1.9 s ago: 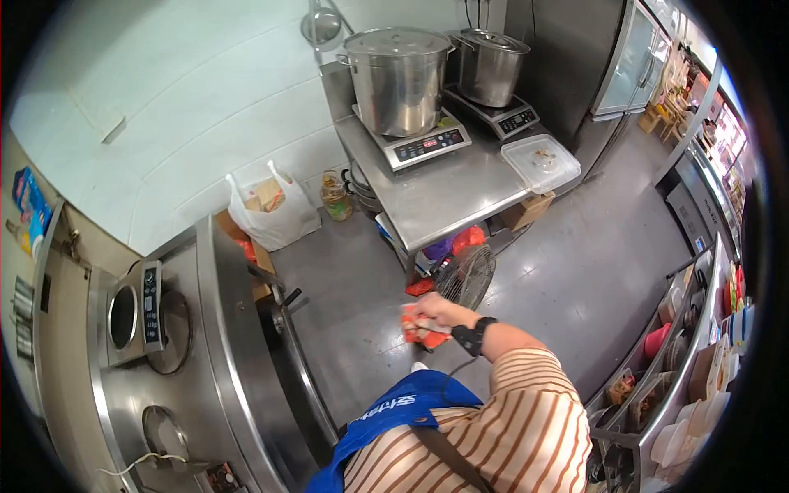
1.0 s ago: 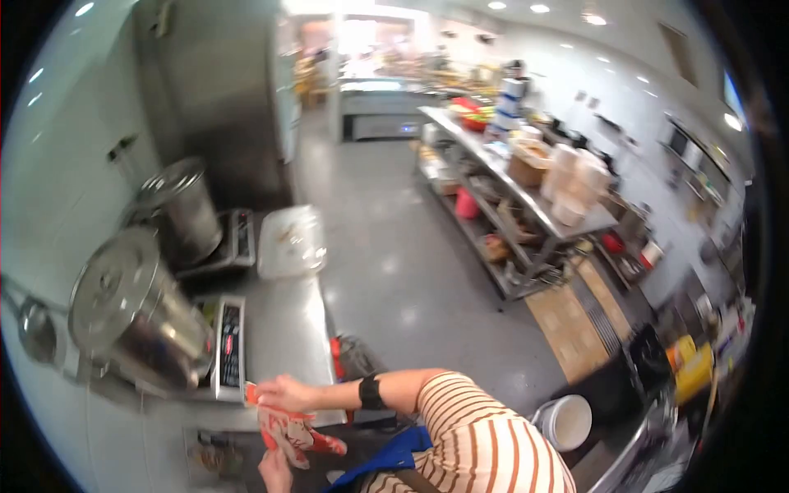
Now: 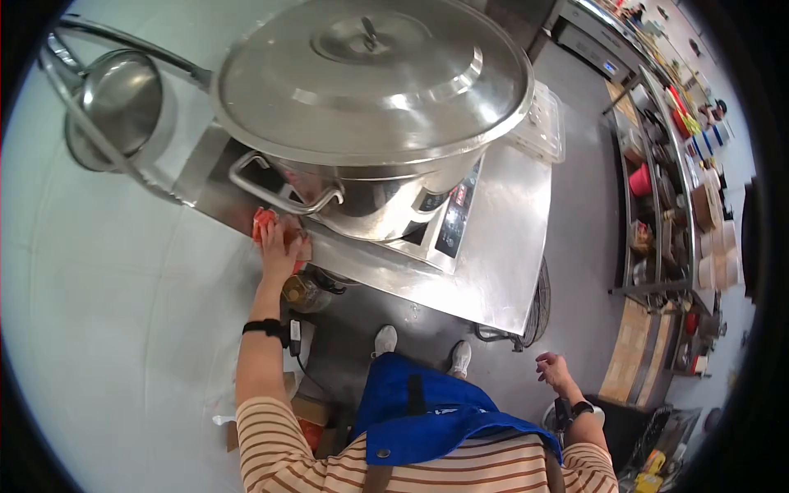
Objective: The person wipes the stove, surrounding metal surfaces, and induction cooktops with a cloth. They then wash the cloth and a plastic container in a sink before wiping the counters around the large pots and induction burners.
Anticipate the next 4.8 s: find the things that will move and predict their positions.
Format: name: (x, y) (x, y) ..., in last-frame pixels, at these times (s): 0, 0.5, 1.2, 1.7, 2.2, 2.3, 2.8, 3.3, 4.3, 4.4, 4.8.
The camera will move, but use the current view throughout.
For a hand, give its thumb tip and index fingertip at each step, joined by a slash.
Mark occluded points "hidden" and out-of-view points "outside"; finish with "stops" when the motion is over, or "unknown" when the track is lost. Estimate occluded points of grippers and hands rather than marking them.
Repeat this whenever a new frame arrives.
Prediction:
red and white cloth: (276, 234) (362, 263) (496, 229) (552, 254) (458, 351) (490, 301) (438, 350) (396, 300) (535, 305) (576, 300) (662, 259)
left hand: (293, 238)/(278, 219) (392, 270)/(382, 253) (520, 241)/(515, 221) (553, 258)/(558, 248) (481, 352)/(490, 343) (506, 315)/(512, 304) (437, 321)/(434, 306) (407, 300)/(398, 293) (550, 304)/(546, 292) (579, 293)/(576, 288) (652, 248)/(649, 246)
right hand: (541, 366)/(537, 364) (556, 385)/(553, 383) (586, 391)/(584, 389) (590, 385)/(588, 383) (585, 362)/(582, 360) (585, 360)/(581, 358) (599, 349)/(595, 347) (605, 334)/(601, 333) (620, 313)/(615, 310) (633, 310)/(630, 308) (672, 270)/(673, 247)

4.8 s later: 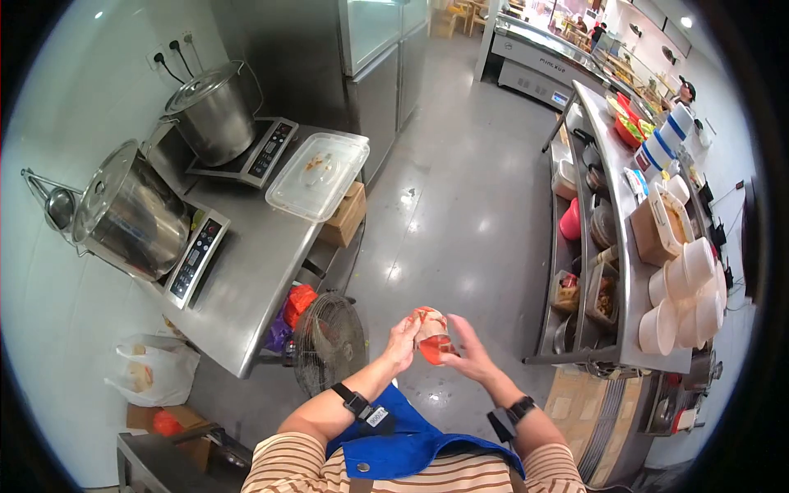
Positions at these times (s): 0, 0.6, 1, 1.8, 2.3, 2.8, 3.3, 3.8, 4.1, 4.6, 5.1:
red and white cloth: (433, 335) (474, 237) (411, 143) (326, 148) (334, 134) (306, 294) (273, 239) (369, 118) (310, 191) (317, 145) (233, 273)
clear plastic container lid: (318, 176) (319, 178) (316, 174) (257, 222) (242, 261) (234, 338) (205, 315) (199, 296) (195, 295) (192, 314) (201, 347)
left hand: (418, 318)/(425, 314) (317, 220)/(322, 230) (319, 225)/(318, 222) (323, 297)/(316, 301) (322, 349)/(318, 342) (352, 417)/(335, 419) (317, 413)/(296, 410) (295, 393)/(284, 385) (297, 394)/(281, 387) (302, 399)/(284, 401) (325, 401)/(313, 404)
right hand: (441, 355)/(448, 318) (470, 230)/(469, 222) (411, 139)/(407, 134) (332, 149)/(329, 153) (329, 139)/(323, 135) (315, 298)/(303, 305) (288, 236)/(278, 235) (366, 126)/(365, 124) (317, 205)/(308, 200) (320, 153)/(317, 148) (243, 279)/(238, 279)

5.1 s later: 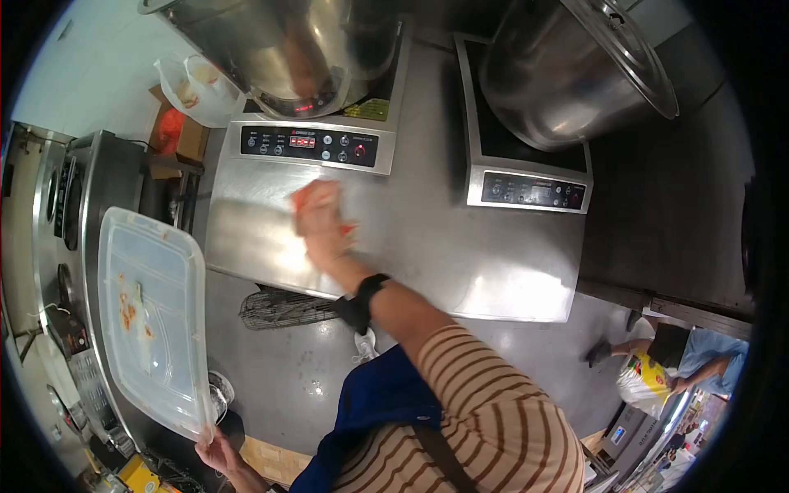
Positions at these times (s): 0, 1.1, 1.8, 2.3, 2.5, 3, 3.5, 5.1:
red and white cloth: (318, 210) (221, 318) (285, 187) (331, 187) (256, 177) (255, 262) (525, 406) (572, 242)
clear plastic container lid: (155, 320) (134, 294) (146, 301) (145, 303) (145, 333) (116, 302) (147, 259) (186, 221)
left hand: (200, 440)/(196, 420) (150, 406)/(145, 385) (163, 410)/(159, 391) (168, 415)/(162, 395) (178, 434)/(171, 416) (154, 412)/(149, 395) (142, 379)/(145, 357) (178, 356)/(180, 338)
right hand: (313, 234)/(312, 222) (217, 312)/(212, 305) (269, 205)/(272, 185) (329, 199)/(330, 178) (241, 189)/(241, 173) (272, 292)/(262, 278) (524, 397)/(530, 398) (553, 253)/(559, 243)

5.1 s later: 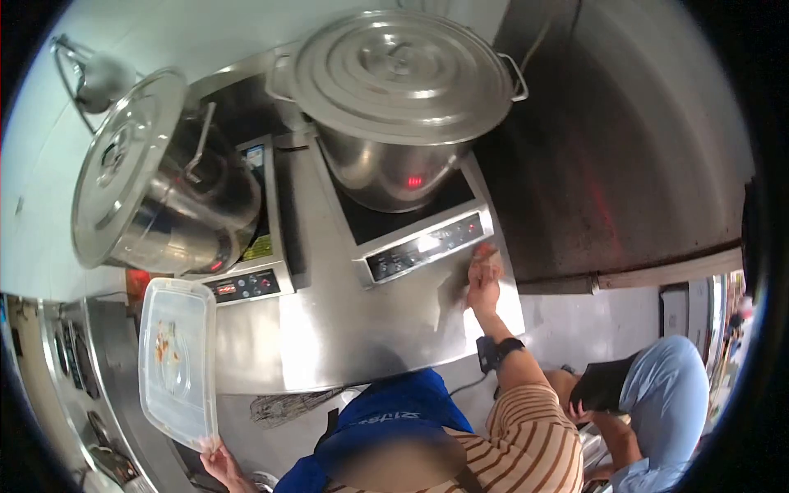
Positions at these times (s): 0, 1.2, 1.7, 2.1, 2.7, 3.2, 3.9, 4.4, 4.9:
red and white cloth: (486, 263) (367, 298) (295, 170) (298, 198) (323, 312) (297, 185) (268, 416) (486, 326) (517, 327)
clear plastic container lid: (179, 360) (168, 376) (186, 406) (182, 401) (179, 401) (188, 418) (180, 402) (250, 374) (425, 332)
left hand: (206, 454)/(203, 441) (206, 456)/(203, 443) (226, 481)/(223, 470) (225, 479)/(221, 467) (223, 475)/(218, 464) (232, 491)/(227, 478) (210, 474)/(206, 464) (236, 457)/(230, 444) (338, 387)/(344, 373)
right hand: (469, 281)/(473, 269) (367, 274)/(361, 273) (297, 194)/(287, 176) (305, 232)/(294, 213) (337, 332)/(333, 323) (294, 202)/(293, 196) (264, 414)/(257, 414) (493, 341)/(497, 334) (510, 342)/(518, 330)

